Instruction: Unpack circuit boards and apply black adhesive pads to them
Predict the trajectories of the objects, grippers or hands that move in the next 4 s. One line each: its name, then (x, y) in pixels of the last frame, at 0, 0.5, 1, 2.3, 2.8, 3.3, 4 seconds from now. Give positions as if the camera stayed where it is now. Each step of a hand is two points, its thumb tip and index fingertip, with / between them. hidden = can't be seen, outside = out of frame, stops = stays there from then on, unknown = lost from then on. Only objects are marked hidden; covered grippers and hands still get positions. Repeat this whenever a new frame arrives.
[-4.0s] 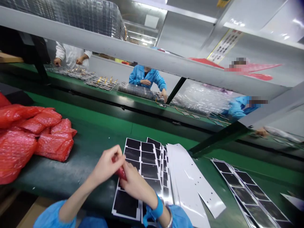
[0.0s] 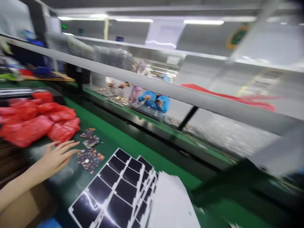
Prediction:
red bubble-wrap bag: (61, 132) (61, 132) (60, 137) (95, 165) (63, 172) (90, 167) (77, 162)
left hand: (66, 154)/(75, 151) (51, 138)/(66, 129) (61, 147)/(63, 139) (85, 171)/(86, 170) (86, 146)/(86, 147) (69, 159)/(70, 165) (77, 150)/(81, 158)

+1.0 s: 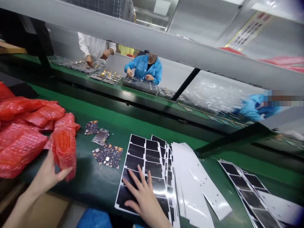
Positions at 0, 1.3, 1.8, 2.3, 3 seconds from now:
red bubble-wrap bag: (64, 152) (132, 169) (99, 198) (118, 171) (101, 171)
left hand: (71, 161)/(66, 150) (117, 176)/(118, 175) (107, 152)/(108, 154) (91, 171)/(93, 175) (98, 160)/(99, 161)
right hand: (126, 203)/(123, 179) (128, 177)/(124, 161) (108, 198)/(108, 168) (122, 187)/(125, 174) (116, 173)/(125, 161)

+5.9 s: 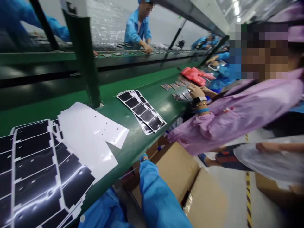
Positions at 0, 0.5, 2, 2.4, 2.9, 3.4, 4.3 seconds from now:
black adhesive pad: hidden (46, 212) outside (55, 197) outside outside outside
black adhesive pad: hidden (44, 187) outside (11, 207) outside stops
black adhesive pad: hidden (40, 166) outside (14, 180) (1, 197) stops
white backing sheet with black pads: (36, 182) (36, 182) outside outside outside stops

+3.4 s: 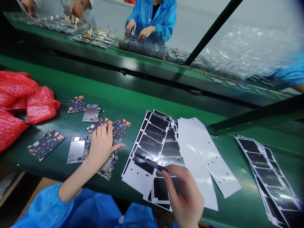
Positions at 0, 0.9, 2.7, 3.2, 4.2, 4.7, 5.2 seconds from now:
dark circuit board with orange patches: (121, 129) (136, 160) (157, 187) (147, 118) (156, 105) stops
black adhesive pad: (150, 163) (167, 173) (152, 192) (146, 120) (156, 105) stops
black adhesive pad: (145, 161) (145, 161) (145, 161) (145, 161) (140, 160) (142, 160) (176, 154)
black adhesive pad: (151, 145) (151, 145) (151, 145) (151, 145) (140, 147) (143, 145) (151, 147)
white backing sheet with black pads: (150, 149) (150, 149) (150, 149) (150, 149) (142, 148) (145, 146) (151, 149)
left hand: (123, 144)/(109, 124) (127, 171)/(127, 138) (130, 202)/(139, 159) (139, 128)/(143, 120) (134, 176)/(137, 178) (137, 174)/(138, 180) (125, 172)/(134, 161)
right hand: (166, 173)/(165, 174) (181, 177)/(186, 177) (172, 194)/(182, 199) (152, 165)/(161, 151) (142, 173)/(142, 171) (143, 174)/(142, 171) (182, 164)/(181, 164)

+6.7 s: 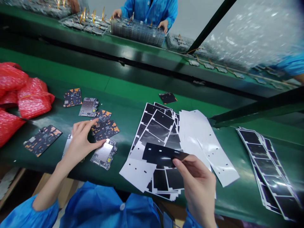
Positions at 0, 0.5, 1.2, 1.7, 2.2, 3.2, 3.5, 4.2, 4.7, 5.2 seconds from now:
dark circuit board with orange patches: (102, 117) (102, 117) (102, 117) (102, 117) (102, 117) (102, 117) (102, 117) (102, 117) (101, 120) (126, 144)
circuit board with silver shield: (105, 130) (144, 154) (148, 165) (149, 167) (149, 166) (152, 94) stops
black adhesive pad: (163, 155) (144, 167) (149, 174) (150, 177) (151, 169) (152, 94) stops
black adhesive pad: (151, 140) hidden hidden hidden hidden (152, 145) (146, 148) (138, 153) (154, 148) (163, 163)
white backing sheet with black pads: (150, 143) (150, 143) (150, 143) (150, 143) (150, 143) (149, 148) (146, 149) (143, 147) stops
left hand: (104, 138)/(98, 120) (137, 179)/(131, 132) (137, 191)/(129, 136) (136, 190)/(131, 140) (140, 175)/(130, 145) (141, 158)/(137, 162) (139, 162)/(140, 168) (136, 163)/(141, 151) (108, 133)/(100, 119) (117, 153)/(118, 130)
right hand: (172, 160)/(177, 162) (159, 164)/(164, 170) (164, 172)/(173, 180) (164, 174)/(171, 180) (161, 171)/(166, 175) (143, 164)/(147, 150) (146, 161)/(145, 159) (155, 157)/(150, 154) (164, 155)/(167, 156) (171, 161)/(171, 162)

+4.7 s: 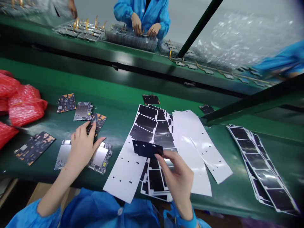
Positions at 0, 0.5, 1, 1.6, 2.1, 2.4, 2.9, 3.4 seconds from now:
dark circuit board with orange patches: (95, 124) (118, 147) (136, 165) (139, 167) (140, 166) (139, 137) (131, 90) (131, 90)
black adhesive pad: (147, 149) (154, 164) (138, 175) (142, 176) (141, 169) (140, 138) (131, 90) (131, 90)
white backing sheet with black pads: (134, 151) (134, 151) (134, 151) (134, 151) (134, 151) (134, 151) (133, 154) (137, 159)
left hand: (103, 136)/(94, 123) (112, 156)/(111, 133) (129, 186)/(126, 145) (129, 188)/(125, 143) (129, 180)/(136, 168) (128, 144)/(136, 139) (135, 148)/(131, 148) (134, 163)/(137, 167)
right hand: (158, 155)/(160, 157) (164, 161)/(164, 162) (154, 170)/(159, 174) (156, 176)/(162, 179) (154, 172)/(159, 176) (148, 161)/(152, 148) (132, 167)/(143, 141) (141, 163)/(140, 161)

